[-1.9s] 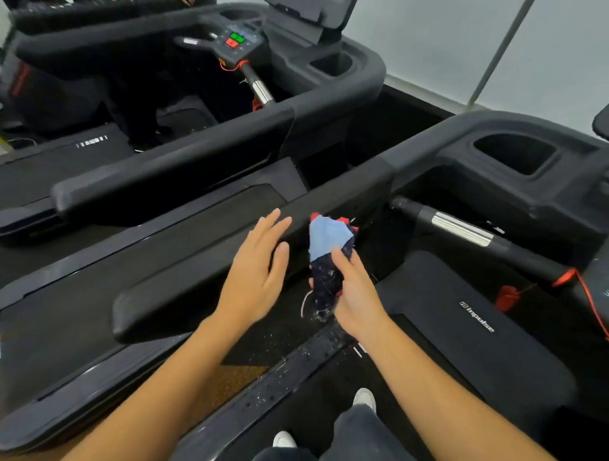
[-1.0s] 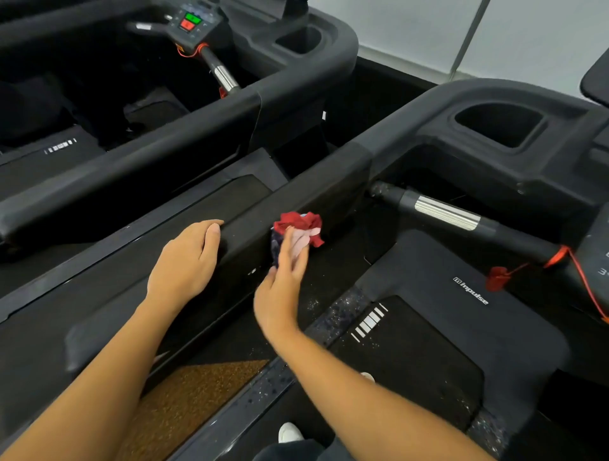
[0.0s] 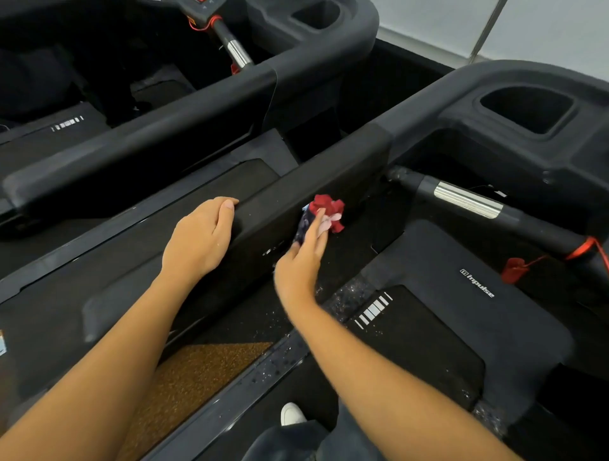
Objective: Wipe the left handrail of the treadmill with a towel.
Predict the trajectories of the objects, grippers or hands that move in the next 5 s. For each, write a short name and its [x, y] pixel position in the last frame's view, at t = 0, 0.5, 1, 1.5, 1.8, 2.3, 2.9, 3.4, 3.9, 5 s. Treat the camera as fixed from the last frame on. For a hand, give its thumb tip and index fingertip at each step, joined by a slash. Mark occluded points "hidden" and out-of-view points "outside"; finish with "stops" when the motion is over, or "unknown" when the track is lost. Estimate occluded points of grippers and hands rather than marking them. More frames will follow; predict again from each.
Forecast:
blue, navy and red towel: [319, 218] [291, 241] [305, 242] [300, 275] [304, 245] [279, 252] [264, 281] [324, 213] [231, 317] [211, 251]
left hand: [226, 199]/[236, 196] [224, 204]/[234, 197] [224, 198]/[236, 197] [220, 201]/[235, 197] [220, 198]/[236, 197] [218, 201]/[234, 196] [215, 200]/[236, 198] [207, 194]/[236, 198] [199, 195]/[230, 196] [221, 290]/[210, 241]
right hand: [292, 242]/[322, 205] [269, 261]/[299, 228] [290, 256]/[312, 229] [289, 289]/[304, 259] [288, 259]/[312, 233] [265, 271]/[287, 238] [258, 305]/[278, 265] [308, 232]/[333, 201] [231, 327]/[227, 288] [249, 220]/[231, 204]

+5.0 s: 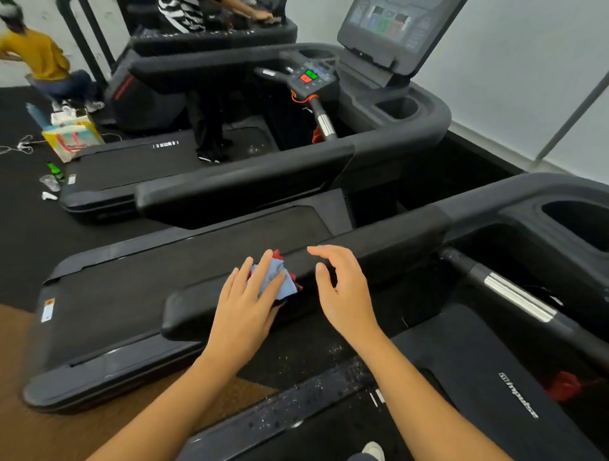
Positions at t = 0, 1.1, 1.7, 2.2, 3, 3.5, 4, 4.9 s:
blue, navy and red towel: [274, 280] [284, 282] [513, 275] [572, 295] [601, 282] outside outside [591, 281]
left hand: [272, 317]/[277, 272] [278, 312]/[285, 280] [526, 276]/[522, 259] [578, 260]/[557, 232] outside [586, 316]/outside [590, 302]/outside outside/[597, 246]
right hand: [318, 264]/[307, 247] [357, 286]/[353, 260] [541, 289]/[525, 283] [581, 282]/[572, 267] outside outside outside [603, 263]/[594, 255]

